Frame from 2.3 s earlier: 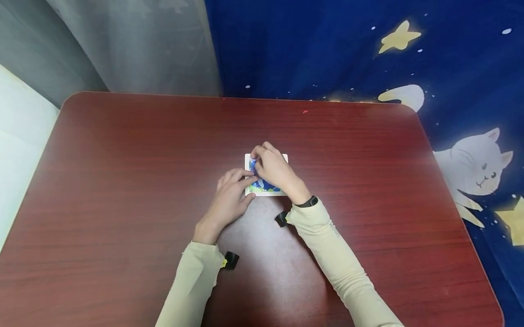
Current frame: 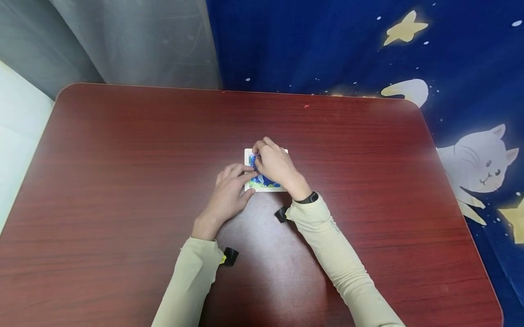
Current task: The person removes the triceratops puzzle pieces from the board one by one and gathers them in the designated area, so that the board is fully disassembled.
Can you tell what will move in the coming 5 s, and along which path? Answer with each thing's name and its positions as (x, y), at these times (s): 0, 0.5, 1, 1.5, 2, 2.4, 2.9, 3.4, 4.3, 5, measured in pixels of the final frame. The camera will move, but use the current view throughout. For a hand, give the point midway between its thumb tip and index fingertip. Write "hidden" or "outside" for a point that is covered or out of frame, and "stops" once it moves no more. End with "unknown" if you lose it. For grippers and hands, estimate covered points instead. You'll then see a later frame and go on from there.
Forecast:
blue and white corner puzzle piece: (252, 159) (253, 158) (254, 156) (255, 156) (255, 157) (265, 150) (294, 147) (296, 152) stops
right hand: (252, 155) (252, 156) (253, 155) (253, 158) (251, 157) (263, 149) (292, 147) (294, 152) stops

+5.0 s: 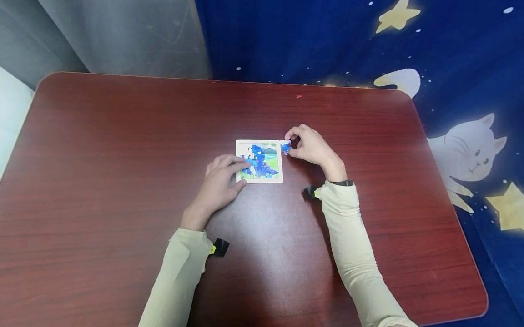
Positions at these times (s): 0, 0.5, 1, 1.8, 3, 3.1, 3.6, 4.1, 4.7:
right hand: (284, 147) (284, 139) (263, 150) (250, 151) stops

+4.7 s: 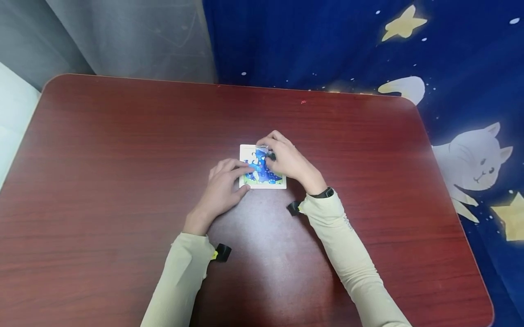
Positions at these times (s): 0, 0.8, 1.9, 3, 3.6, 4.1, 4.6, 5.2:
blue and white edge puzzle piece: (262, 151) (260, 152) (279, 144) (307, 145) stops
right hand: (257, 152) (258, 154) (281, 143) (308, 143) (309, 148) stops

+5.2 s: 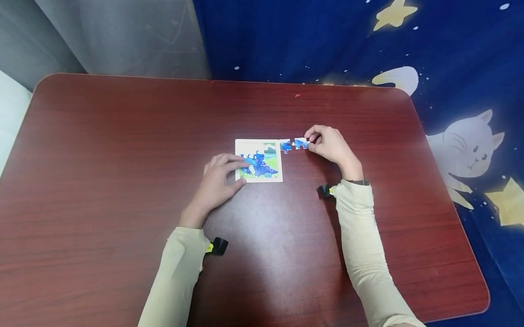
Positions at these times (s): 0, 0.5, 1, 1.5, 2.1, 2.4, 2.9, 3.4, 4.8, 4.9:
green landscape corner puzzle piece: (269, 148) (269, 148) (269, 148) (269, 148) (269, 150) (270, 150) (271, 148) (270, 146) (280, 143) (283, 142)
right hand: (304, 142) (304, 141) (304, 139) (276, 147) (263, 154) (264, 154) (263, 154) (266, 148) (278, 143) (280, 142)

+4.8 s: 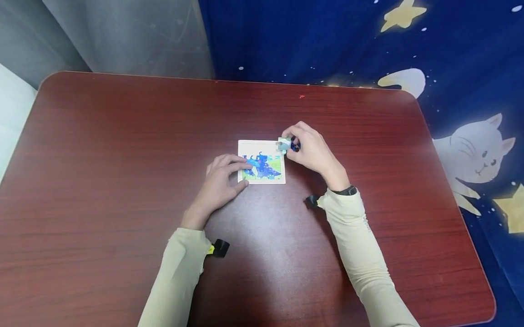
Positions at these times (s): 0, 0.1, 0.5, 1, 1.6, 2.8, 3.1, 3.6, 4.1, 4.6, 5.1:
green landscape corner puzzle piece: (284, 144) (286, 144) (298, 141) (309, 140) (318, 141) (320, 145) stops
right hand: (281, 144) (284, 144) (296, 141) (306, 139) (316, 140) (319, 144) stops

